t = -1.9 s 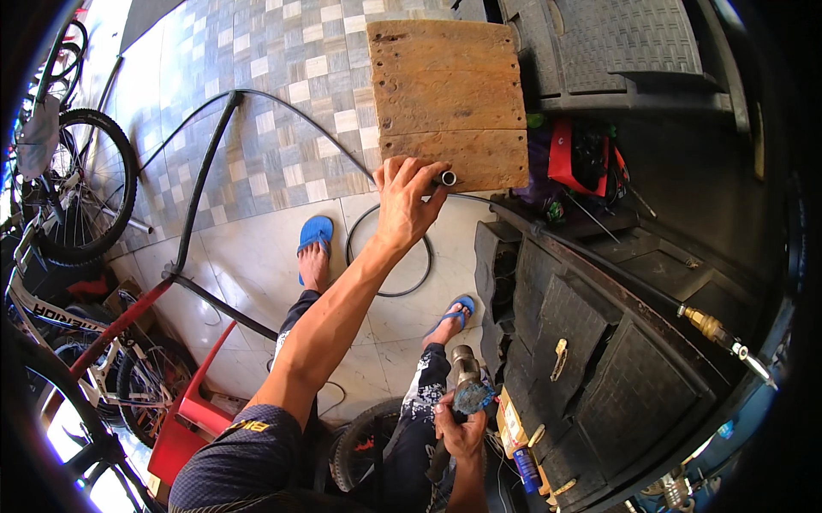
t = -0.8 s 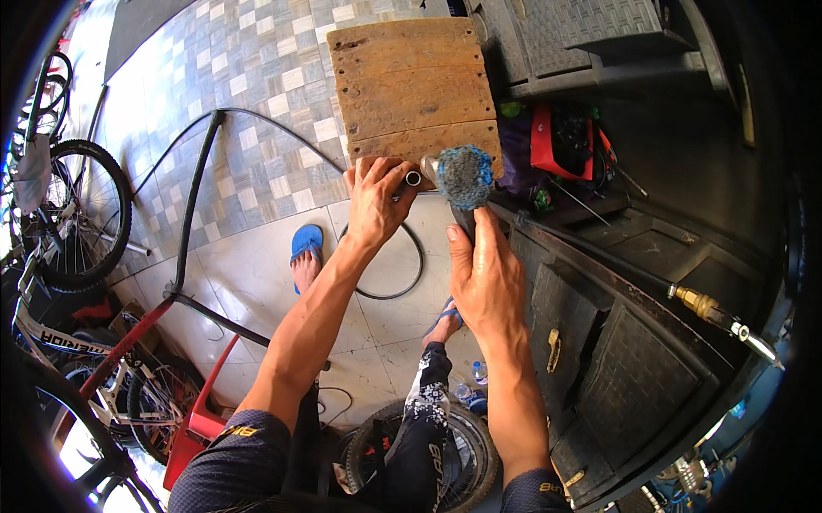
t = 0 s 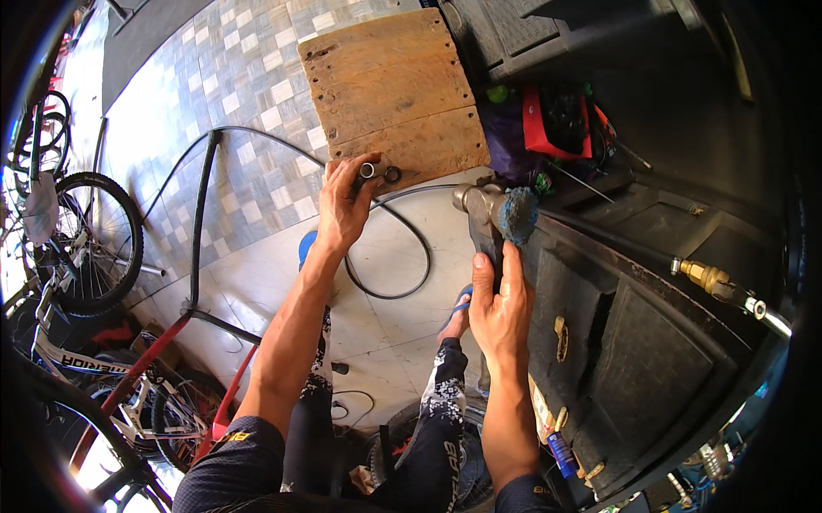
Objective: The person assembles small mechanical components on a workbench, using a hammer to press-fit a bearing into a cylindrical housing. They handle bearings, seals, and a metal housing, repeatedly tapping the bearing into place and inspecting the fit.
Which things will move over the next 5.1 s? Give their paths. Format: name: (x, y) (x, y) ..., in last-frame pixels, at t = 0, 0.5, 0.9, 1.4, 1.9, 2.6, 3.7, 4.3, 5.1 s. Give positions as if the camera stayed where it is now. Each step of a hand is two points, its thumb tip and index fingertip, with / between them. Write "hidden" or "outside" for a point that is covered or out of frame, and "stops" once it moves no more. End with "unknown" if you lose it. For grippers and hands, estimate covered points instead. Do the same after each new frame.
hammer with blue-wrapped head: (498, 214) (496, 245) (496, 237) (409, 173) (489, 203) (489, 222) (480, 220) (406, 172) (494, 253)
long steel socket: (366, 172) (385, 173) (389, 176) (377, 180) (364, 185) (387, 175) (390, 183) (375, 184) (354, 184)
left hand: (380, 181)/(376, 157) (391, 181)/(387, 163) (392, 183)/(391, 164) (382, 191)/(389, 164) (374, 189)/(369, 167) (395, 183)/(385, 165) (395, 192)/(388, 171) (392, 190)/(388, 166) (368, 187)/(360, 169)
right hand: (476, 258)/(494, 238) (478, 283)/(494, 266) (476, 278)/(492, 261) (419, 218)/(434, 189) (473, 246)/(490, 226) (474, 263)/(490, 247) (465, 261)/(484, 245) (415, 216)/(429, 185) (482, 290)/(495, 273)

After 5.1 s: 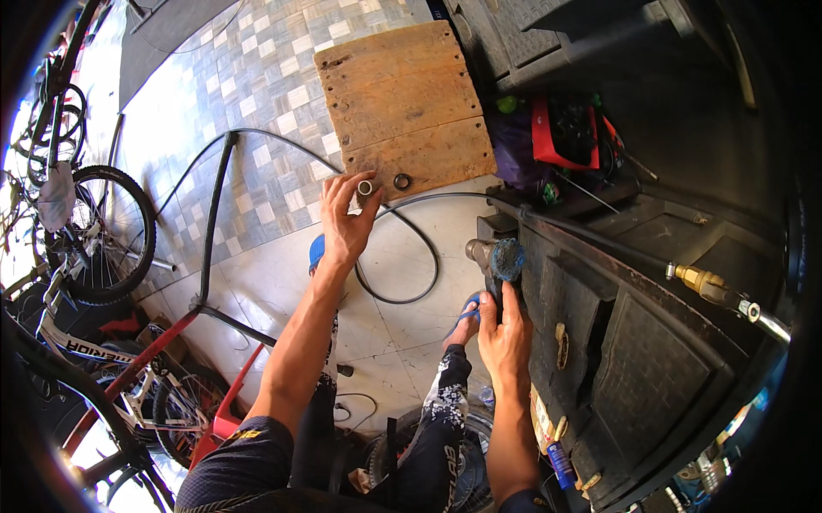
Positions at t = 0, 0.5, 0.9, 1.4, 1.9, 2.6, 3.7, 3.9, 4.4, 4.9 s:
hammer with blue-wrapped head: (498, 259) (492, 269) (489, 269) (484, 226) (454, 203) (491, 302) (486, 286) (478, 247) (426, 186) (479, 275)
long steel socket: (365, 189) (393, 189) (398, 187) (405, 185) (401, 184) (357, 185) (400, 181) (401, 182) (392, 188) (329, 189)
left hand: (379, 192)/(371, 174) (403, 193)/(398, 173) (407, 192)/(402, 172) (404, 193)/(405, 172) (399, 192)/(399, 169) (368, 192)/(363, 173) (406, 191)/(398, 170) (404, 192)/(400, 170) (402, 195)/(399, 172) (348, 189)/(346, 178)
right hand: (485, 295)/(498, 279) (479, 304)/(493, 289) (477, 305)/(491, 289) (462, 274)/(482, 245) (446, 244)/(462, 222) (478, 332)/(487, 325) (471, 319)/(485, 305) (464, 288)/(477, 269) (426, 232)/(440, 204) (468, 310)/(480, 291)

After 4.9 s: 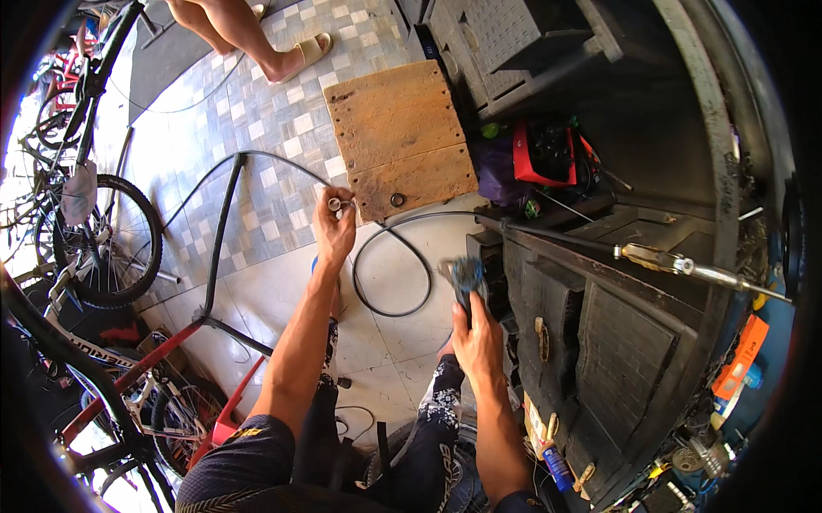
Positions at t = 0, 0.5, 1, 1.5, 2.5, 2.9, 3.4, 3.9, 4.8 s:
hammer with blue-wrapped head: (464, 276) (477, 361) (555, 503) (680, 435) (709, 473) (709, 473) (709, 473) (709, 473) hidden
long steel socket: (335, 205) (381, 286) (440, 379) (647, 483) (672, 501) (636, 466) (646, 463) (655, 460) (655, 460)
small dark bearing ring: (397, 200) (391, 204) hidden hidden (675, 490) (679, 471) (673, 462) (682, 423) hidden
left hand: (351, 206)/(349, 196) (382, 218)/(392, 201) (443, 381)/(437, 373) (641, 469)/(638, 461) (670, 484)/(655, 487) (618, 474)/(630, 460) (639, 453)/(660, 439) (656, 425)/(678, 406) (657, 420)/(671, 405)
right hand: (456, 307)/(466, 291) (465, 389)/(474, 376) (523, 502)/(546, 491) (643, 454)/(668, 442) (660, 499)/(677, 492) (676, 471)/(683, 460) (669, 462)/(679, 448) (679, 420)/(684, 414) (671, 418)/(675, 413)

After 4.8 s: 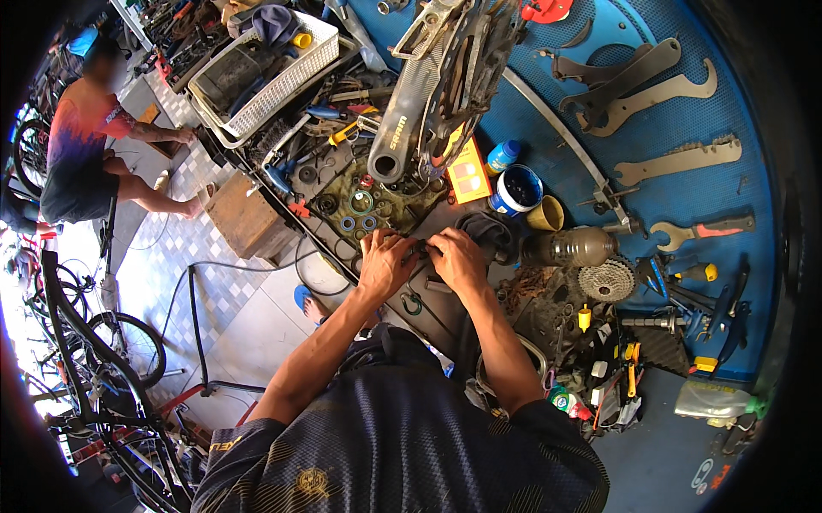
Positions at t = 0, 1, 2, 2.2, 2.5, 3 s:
small dark bearing ring: hidden hidden hidden (426, 252) (419, 267) (427, 275)
black cylindrical metal housing: (421, 250) (419, 252) (425, 242) (427, 251) (425, 265) (425, 275)
left hand: (415, 258)/(413, 240) (420, 264)/(420, 239) (427, 260)/(421, 230) (423, 275)/(419, 237) (422, 292)/(419, 249) (419, 300)/(420, 256)
right hand: (430, 248)/(431, 243) (430, 251)/(432, 245) (447, 244)/(450, 230) (437, 269)/(440, 234) (432, 284)/(434, 238) (433, 288)/(423, 239)

